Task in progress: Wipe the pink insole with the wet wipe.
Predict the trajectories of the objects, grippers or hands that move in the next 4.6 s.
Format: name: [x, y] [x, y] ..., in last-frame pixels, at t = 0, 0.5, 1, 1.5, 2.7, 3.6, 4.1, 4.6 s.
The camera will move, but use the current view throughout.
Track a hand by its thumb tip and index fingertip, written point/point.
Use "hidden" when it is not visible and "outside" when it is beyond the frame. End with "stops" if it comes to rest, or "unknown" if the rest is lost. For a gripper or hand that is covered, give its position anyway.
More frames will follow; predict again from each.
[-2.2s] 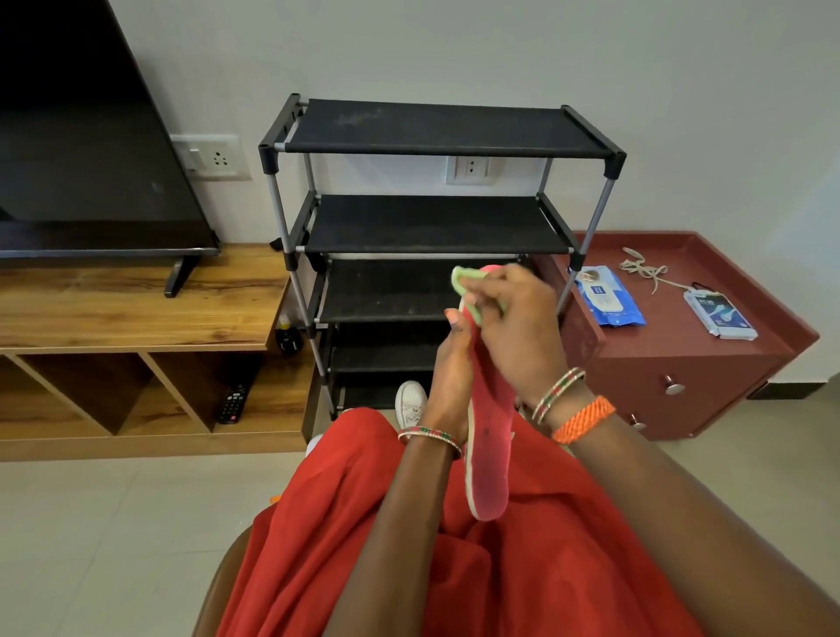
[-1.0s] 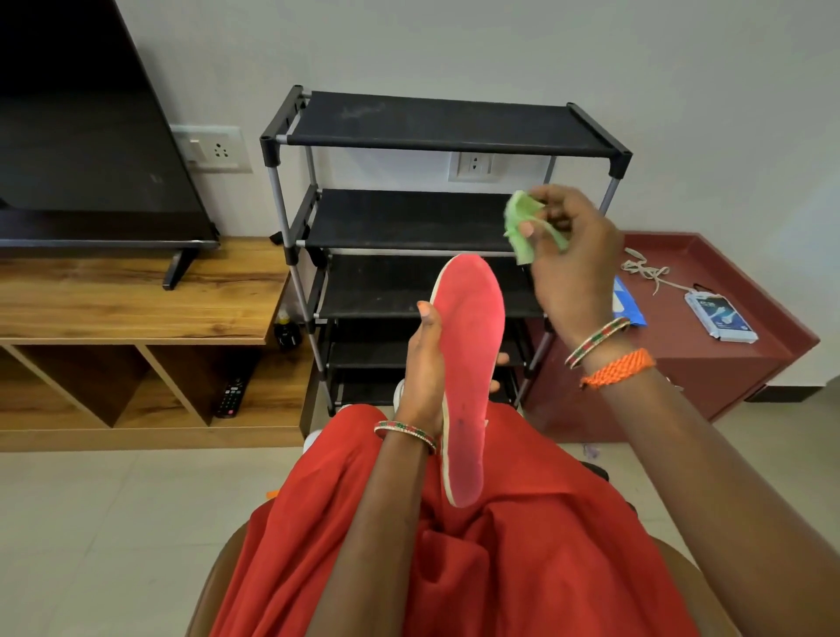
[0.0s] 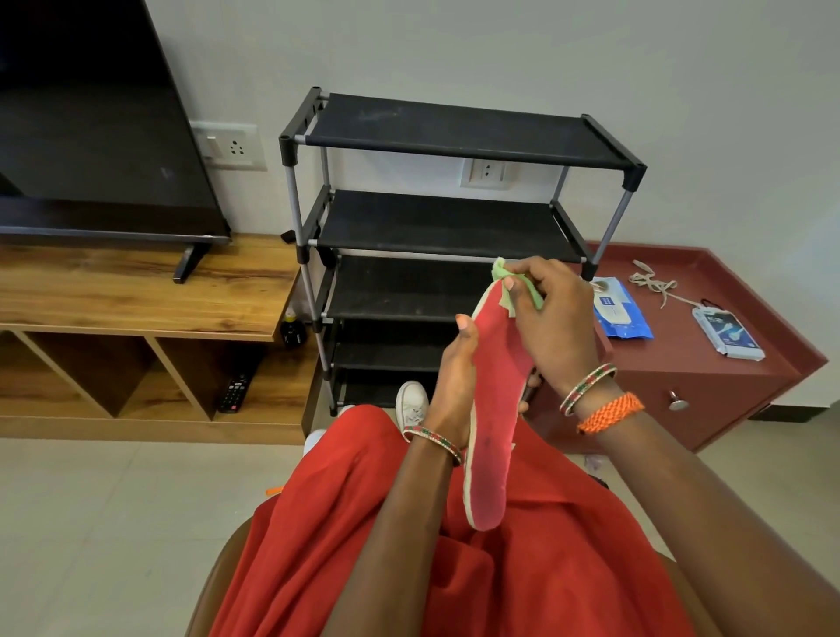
pink insole: [496, 401] [476, 391] [488, 399] [497, 404] [465, 393] [472, 404] [455, 389] [460, 386]
green wet wipe: [512, 284] [519, 284] [509, 290] [517, 287] [447, 334] [488, 339] [505, 322] [495, 291]
left hand: [467, 310]/[506, 334] [435, 310]/[486, 329] [466, 312]/[505, 330] [476, 317]/[513, 332] [425, 306]/[483, 334] [490, 328]/[504, 320] [474, 338]/[468, 324] [436, 308]/[484, 330]
right hand: [510, 275]/[505, 265] [525, 270]/[516, 269] [506, 278]/[505, 284] [513, 272]/[515, 274] [458, 364]/[443, 362] [486, 324]/[483, 308] [514, 305]/[520, 285] [495, 302]/[498, 294]

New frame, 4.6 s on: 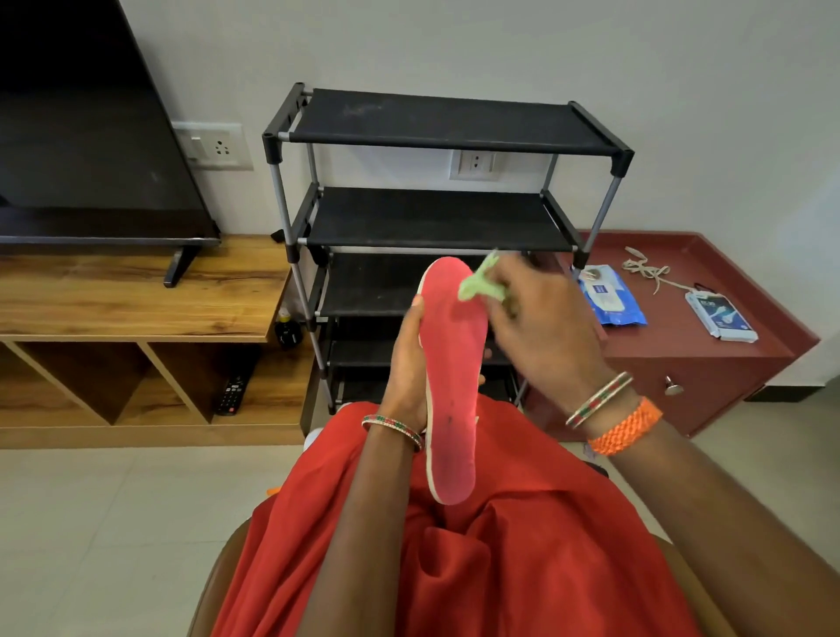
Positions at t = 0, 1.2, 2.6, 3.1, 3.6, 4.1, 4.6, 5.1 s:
pink insole: [453, 378] [463, 392] [472, 382] [470, 383] [469, 380] [461, 381] [454, 377] [463, 349]
green wet wipe: [483, 282] [459, 341] [470, 288] [479, 268] [487, 260] [456, 289] [465, 312] [465, 308]
left hand: [426, 301]/[474, 321] [434, 303]/[498, 323] [432, 302]/[510, 325] [430, 299]/[507, 336] [430, 297]/[506, 336] [418, 300]/[493, 314] [398, 302]/[471, 318] [435, 305]/[488, 307]
right hand: [484, 293]/[486, 285] [471, 359]/[456, 341] [492, 292]/[476, 289] [495, 274]/[488, 273] [490, 284]/[472, 271] [475, 319]/[450, 303] [473, 328]/[455, 318] [460, 319]/[449, 300]

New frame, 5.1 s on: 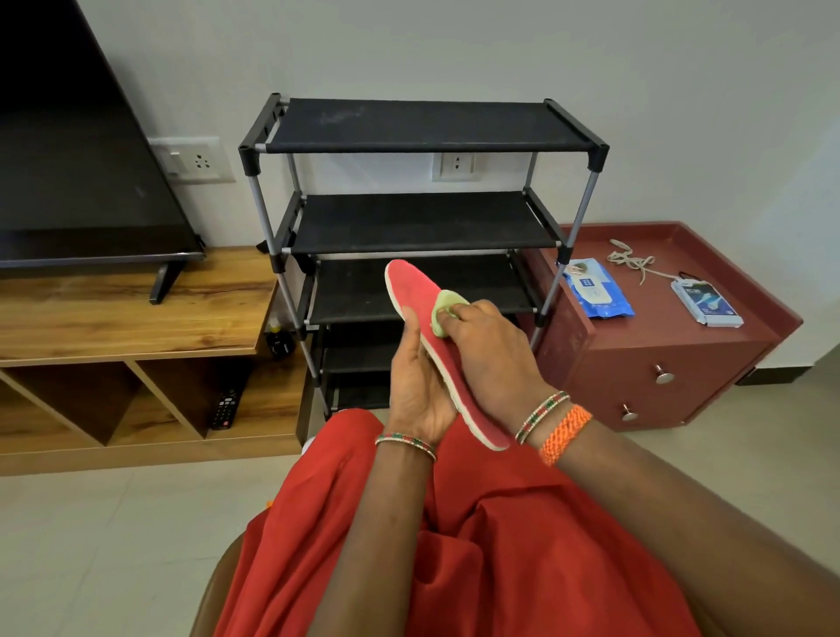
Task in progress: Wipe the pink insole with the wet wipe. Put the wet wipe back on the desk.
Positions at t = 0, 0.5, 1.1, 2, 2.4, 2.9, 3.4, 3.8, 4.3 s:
pink insole: [444, 352] [407, 305] [453, 286] [595, 327] [658, 417] [654, 575] [630, 600] stops
green wet wipe: [446, 310] [416, 341] [437, 288] [617, 381] [644, 483] outside [634, 592] [628, 557] [593, 411]
left hand: [416, 309]/[469, 308] [361, 318]/[438, 298] [444, 323]/[477, 312] [602, 366]/[612, 355] [646, 426]/[655, 418] [611, 478]/[629, 470] [621, 486]/[636, 480] [621, 466]/[619, 460] [610, 385]/[613, 382]
right hand: [441, 322]/[431, 303] [422, 365]/[404, 350] [446, 306]/[431, 272] [615, 353]/[619, 359] [648, 434]/[656, 441] [655, 583]/[655, 589] [619, 595]/[625, 621] [667, 508]/[660, 504] [628, 360]/[623, 369]

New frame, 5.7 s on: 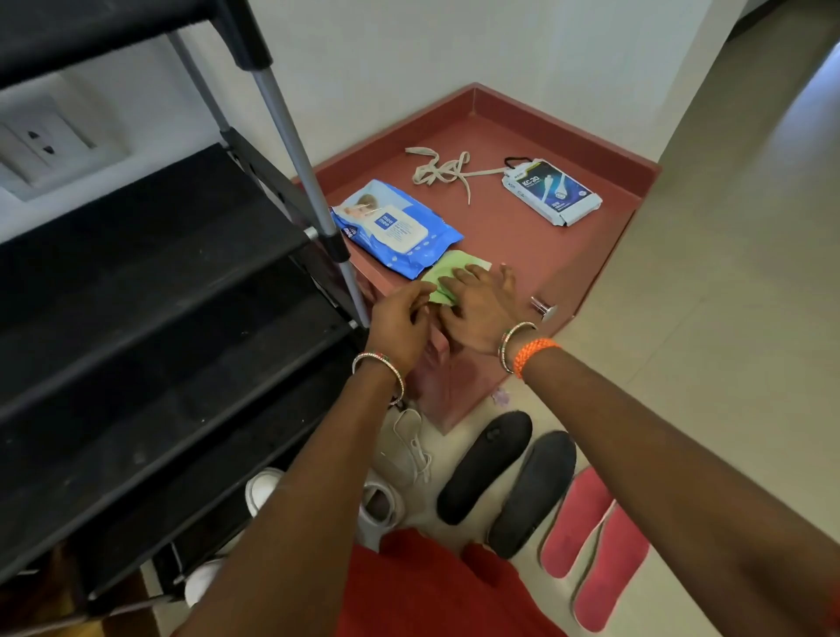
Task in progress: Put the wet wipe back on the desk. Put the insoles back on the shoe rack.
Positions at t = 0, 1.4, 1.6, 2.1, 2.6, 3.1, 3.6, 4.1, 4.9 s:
black insole with worn spot: [483, 466] [487, 463] [489, 459] [559, 367] outside outside outside outside outside
left hand: [416, 310]/[430, 287] [431, 468]/[437, 454] [430, 472]/[440, 459] [467, 434]/[478, 451] outside outside outside outside [509, 469]/[521, 464]
right hand: [441, 303]/[442, 280] [479, 483]/[499, 495] [493, 473]/[490, 486] [570, 413]/[568, 415] outside outside outside outside [578, 493]/[575, 493]

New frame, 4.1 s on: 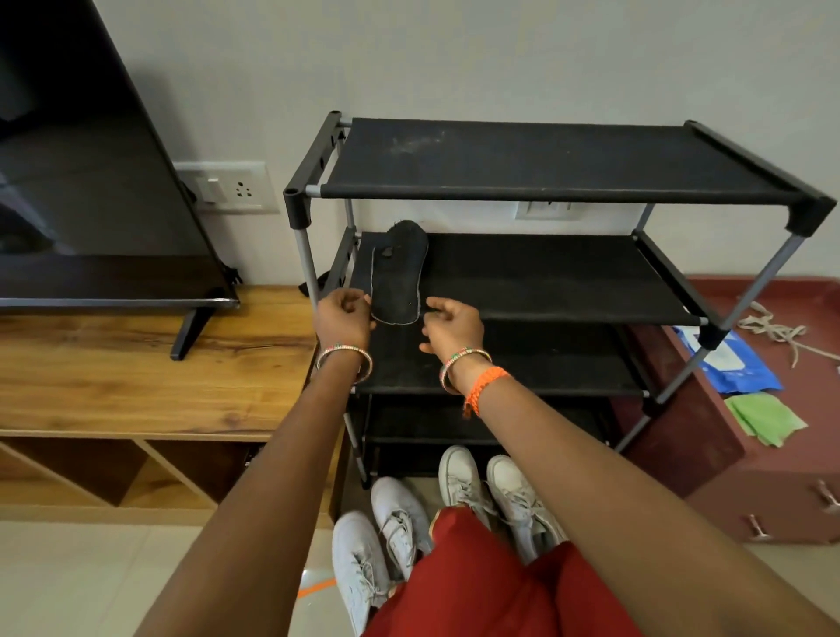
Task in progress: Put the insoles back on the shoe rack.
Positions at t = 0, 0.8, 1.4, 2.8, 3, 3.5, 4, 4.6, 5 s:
plain black insole: outside outside outside [529, 333] [499, 322] [484, 277] [492, 277] stops
left hand: [361, 296]/[364, 296] [741, 601]/[752, 608] [692, 594]/[701, 604] [526, 398]/[543, 401] [492, 364]/[501, 367] [474, 346]/[469, 328] [616, 450]/[633, 449] [763, 626]/outside outside/[752, 632]
right hand: [430, 318]/[426, 303] outside outside [554, 431]/[555, 412] [516, 381]/[515, 365] [503, 312]/[508, 316] [651, 430]/[633, 423] outside outside

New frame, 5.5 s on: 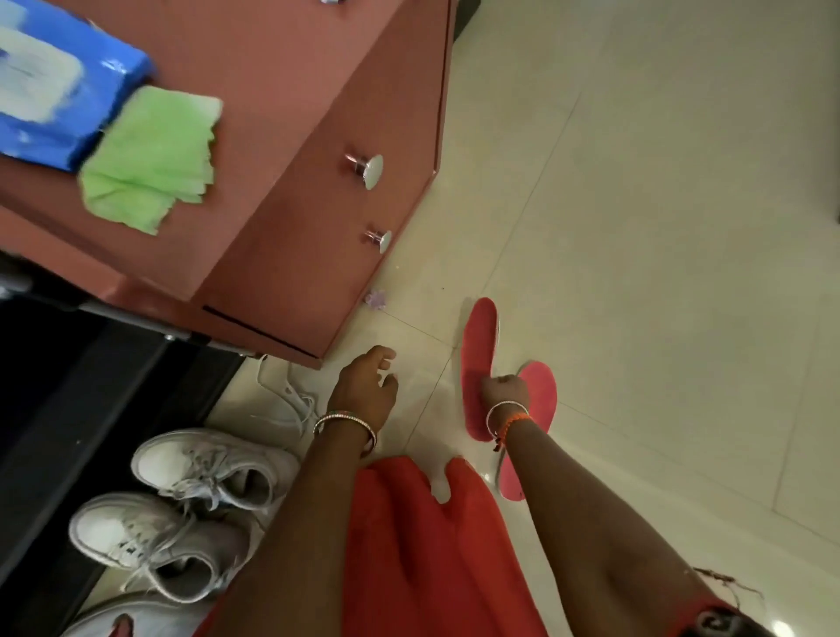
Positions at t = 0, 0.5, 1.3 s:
pink insole: [479, 366] [325, 180] hidden
left hand: [388, 374]/[394, 356] [302, 387]/[304, 399] unknown
right hand: [482, 380]/[481, 393] [319, 277]/[347, 278] unknown

